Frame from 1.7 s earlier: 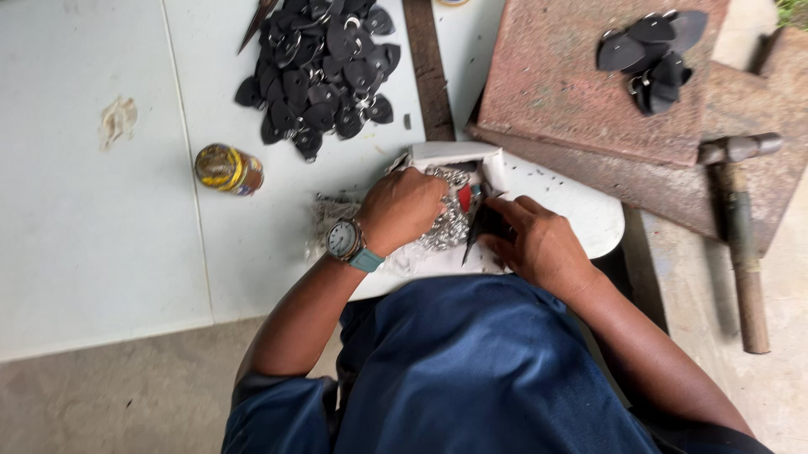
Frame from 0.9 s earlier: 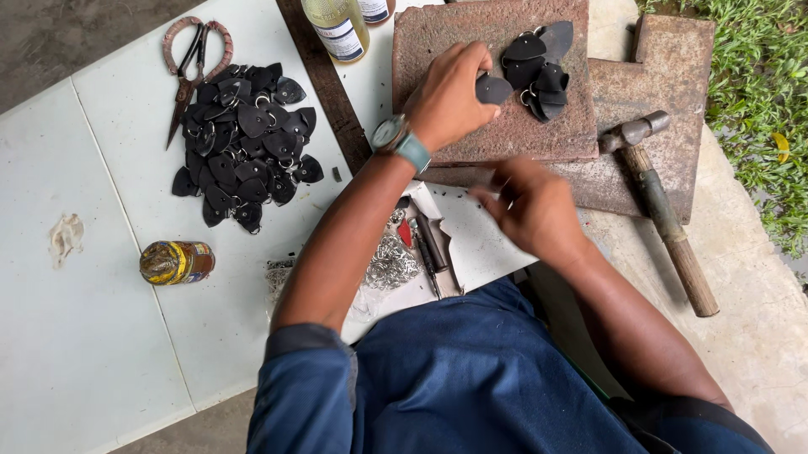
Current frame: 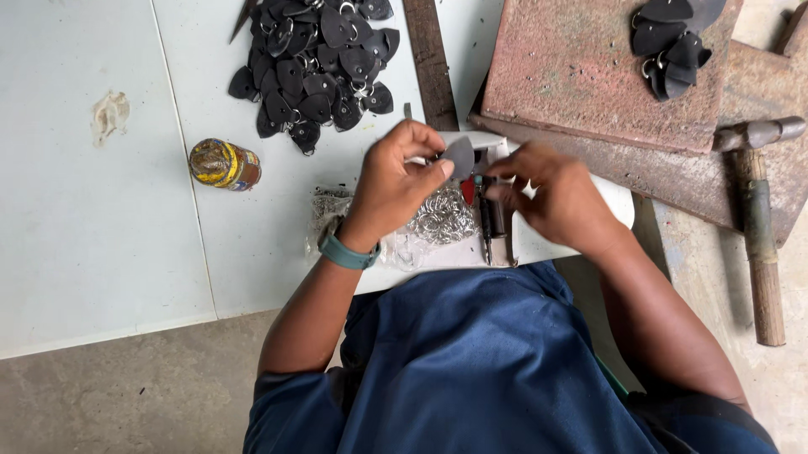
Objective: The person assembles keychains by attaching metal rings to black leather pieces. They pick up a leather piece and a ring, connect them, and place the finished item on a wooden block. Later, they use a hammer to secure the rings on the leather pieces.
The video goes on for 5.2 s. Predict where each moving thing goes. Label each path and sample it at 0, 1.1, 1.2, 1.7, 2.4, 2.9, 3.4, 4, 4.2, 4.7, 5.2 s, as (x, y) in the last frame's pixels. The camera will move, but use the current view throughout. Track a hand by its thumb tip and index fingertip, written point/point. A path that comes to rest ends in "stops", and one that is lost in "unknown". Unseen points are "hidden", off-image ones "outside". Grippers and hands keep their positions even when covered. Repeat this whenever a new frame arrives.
black leather fob with ring: (457, 158) (412, 179) (412, 180) (401, 182) (399, 176) (395, 172) (391, 173) (392, 172) (392, 176) (415, 178) (434, 172)
left hand: (448, 165)/(441, 147) (414, 194)/(407, 182) (412, 193)/(403, 182) (393, 190)/(382, 178) (393, 185)/(383, 176) (386, 183)/(379, 175) (384, 182)/(374, 175) (384, 186)/(375, 177) (384, 186)/(373, 177) (402, 188)/(396, 178) (423, 193)/(414, 176)
right hand: (488, 196)/(492, 169) (455, 184)/(439, 173) (455, 181)/(442, 171) (453, 186)/(441, 164) (444, 178)/(447, 167) (460, 168)/(428, 152) (426, 174)/(426, 167) (416, 174)/(426, 168) (434, 189)/(430, 171) (451, 199)/(446, 188) (447, 191)/(457, 165)

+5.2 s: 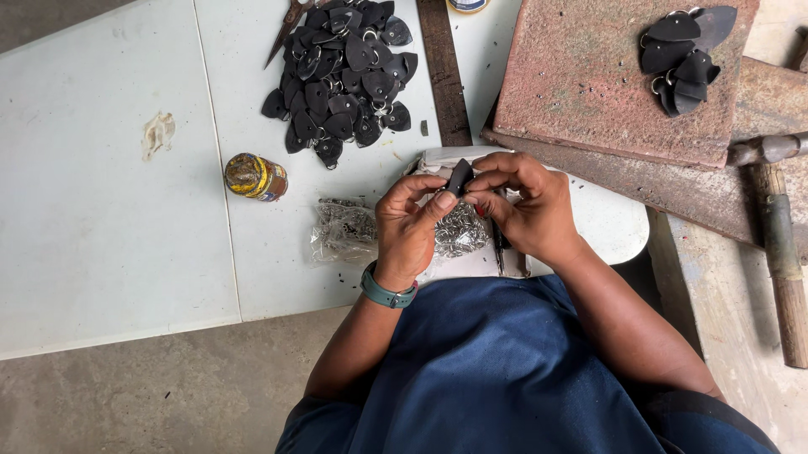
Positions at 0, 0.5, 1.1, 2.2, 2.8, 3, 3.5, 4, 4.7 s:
black leather fob with ring: (458, 179) (465, 183) (505, 201) (603, 61) (580, 64) stops
black leather fob with ring: (673, 28) (673, 28) (673, 28) (702, 20) outside (644, 36) (419, 147) (400, 172) (448, 169)
left hand: (447, 198)/(440, 182) (459, 204)/(453, 191) (498, 221)/(497, 190) (599, 51)/(591, 33) (592, 55)/(588, 46) (583, 37)/(597, 39) (408, 150)/(406, 136) (385, 182)/(384, 171) (432, 186)/(429, 173)
right hand: (472, 196)/(482, 170) (469, 200)/(494, 165) (492, 213)/(506, 192) (707, 31)/(718, 8) outside (685, 32)/(684, 36) (484, 189)/(467, 176) (450, 197)/(447, 194) (475, 204)/(472, 195)

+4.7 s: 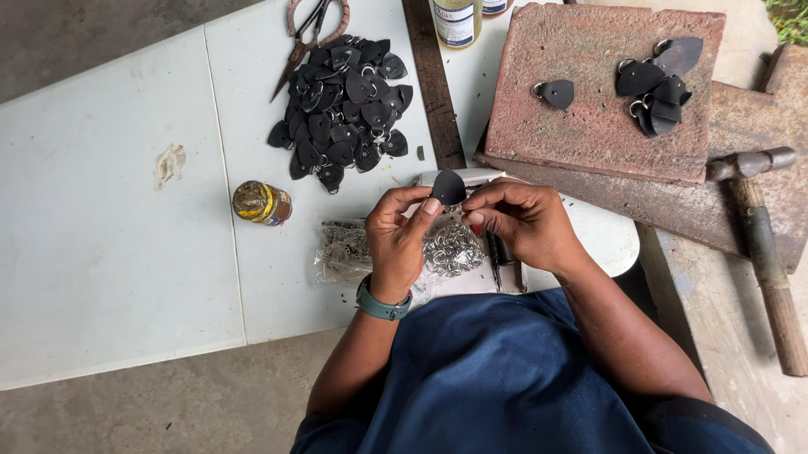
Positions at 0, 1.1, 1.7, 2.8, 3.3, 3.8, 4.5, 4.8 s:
black leather fob with ring: (448, 188) (457, 195) (460, 197) (519, 254) (548, 129) (566, 76) (559, 78) (559, 78)
black leather fob with ring: (639, 78) (639, 78) (639, 78) (639, 78) (639, 78) (643, 76) (502, 174) (416, 194)
left hand: (433, 203)/(430, 192) (450, 220)/(441, 211) (449, 219)/(442, 212) (495, 258)/(493, 241) (531, 126)/(527, 118) (579, 77)/(569, 51) (493, 176)/(495, 166) (410, 199)/(403, 189)
right hand: (475, 218)/(472, 210) (462, 214)/(489, 167) (464, 219)/(485, 173) (500, 253)/(509, 237) (598, 149)/(610, 133) (638, 85)/(656, 66) (521, 177)/(532, 142) (468, 206)/(458, 194)

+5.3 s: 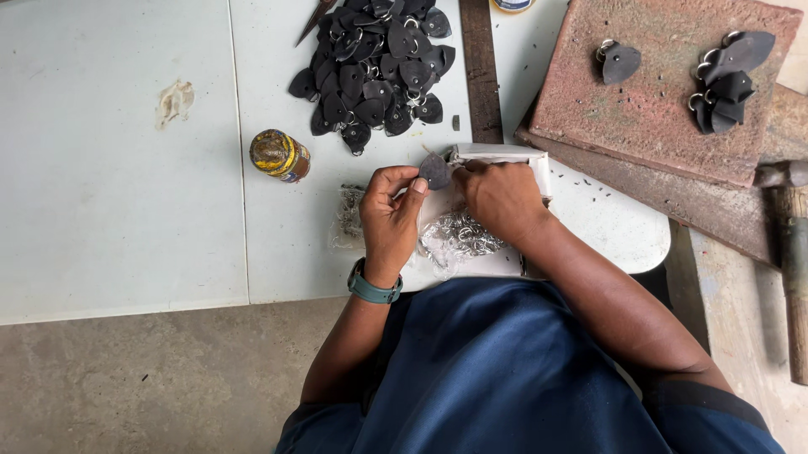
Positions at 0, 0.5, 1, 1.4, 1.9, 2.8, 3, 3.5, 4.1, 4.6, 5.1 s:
black leather fob with ring: (434, 172) (435, 173) (433, 173) (436, 176) (450, 180) (477, 185) (477, 186) (488, 194) (522, 234) (594, 126) (620, 90)
left hand: (421, 183)/(415, 173) (421, 184)/(415, 175) (422, 185)/(415, 175) (424, 186)/(417, 177) (436, 191)/(431, 181) (461, 202)/(457, 192) (460, 205)/(457, 195) (466, 206)/(465, 199) (511, 244)/(509, 213) (589, 117)/(584, 107) (639, 92)/(634, 70)
right hand: (463, 183)/(463, 179) (496, 186)/(479, 176) (498, 195)/(478, 178) (483, 182)/(486, 180) (495, 196)/(492, 186) (480, 209)/(501, 187) (480, 207)/(508, 181) (483, 209)/(501, 171) (503, 245)/(519, 222) (698, 107)/(719, 81) (728, 88)/(773, 46)

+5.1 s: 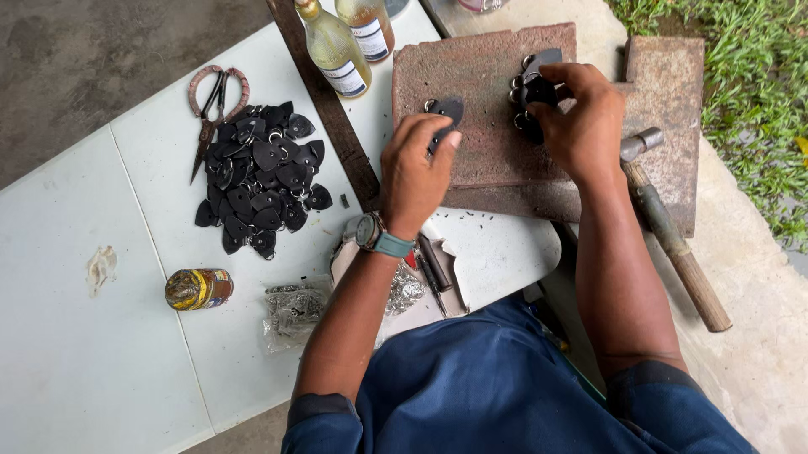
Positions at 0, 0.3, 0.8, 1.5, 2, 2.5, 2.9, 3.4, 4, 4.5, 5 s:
black leather fob with ring: (539, 92) (464, 160) (329, 242) (339, 246) (349, 246) (357, 246) (357, 247) (371, 262) (391, 308) (419, 196) (448, 130)
left hand: (458, 132)/(448, 117) (463, 166)/(467, 135) (328, 251)/(317, 245) (330, 258)/(330, 249) (341, 260)/(338, 252) (356, 265)/(352, 257) (357, 269)/(353, 261) (365, 274)/(362, 267) (388, 311)/(385, 293) (408, 197)/(406, 186) (437, 121)/(422, 103)
right hand: (533, 105)/(545, 67) (466, 176)/(480, 153) (389, 248)/(373, 244) (380, 258)/(380, 246) (375, 266)/(372, 260) (374, 256)/(385, 228) (374, 259)/(388, 229) (373, 277)/(367, 249) (390, 311)/(400, 285) (499, 161)/(504, 146) (567, 108)/(565, 91)

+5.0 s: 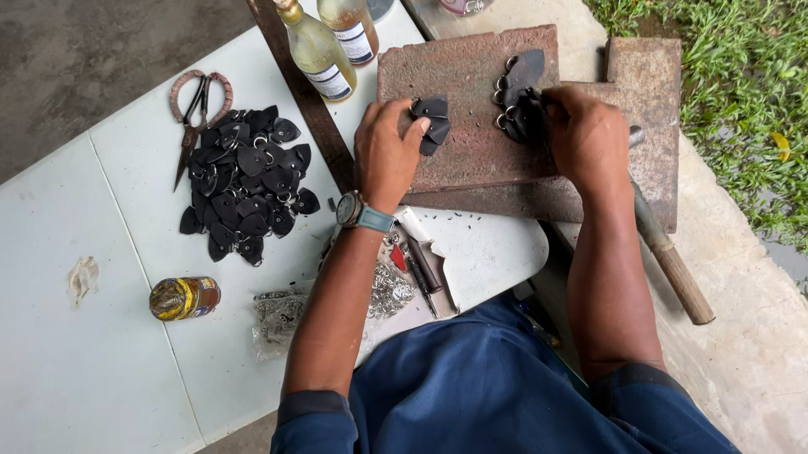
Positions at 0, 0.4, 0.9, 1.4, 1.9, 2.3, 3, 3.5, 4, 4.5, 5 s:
black leather fob with ring: (436, 129) (410, 136) stops
black leather fob with ring: (539, 108) (421, 190) (335, 238) (330, 237) (329, 239) (332, 239) (327, 236) (323, 239) (320, 240) (333, 242) (344, 236)
left hand: (425, 120)/(409, 103) (409, 184)/(424, 186) (329, 247)/(316, 225) (320, 250)/(314, 237) (316, 255)/(314, 243) (319, 254)/(318, 242) (313, 252)/(312, 240) (309, 252)/(309, 240) (307, 256)/(307, 244) (317, 256)/(318, 243) (328, 254)/(327, 241)
right hand: (551, 107)/(548, 90) (451, 192)/(442, 196) (389, 252)/(378, 244) (387, 245)/(379, 241) (390, 248)/(387, 235) (383, 253)/(383, 247) (385, 247)/(367, 236) (366, 248)/(374, 240) (365, 247)/(379, 247) (369, 247)/(371, 252) (381, 257)/(379, 254)

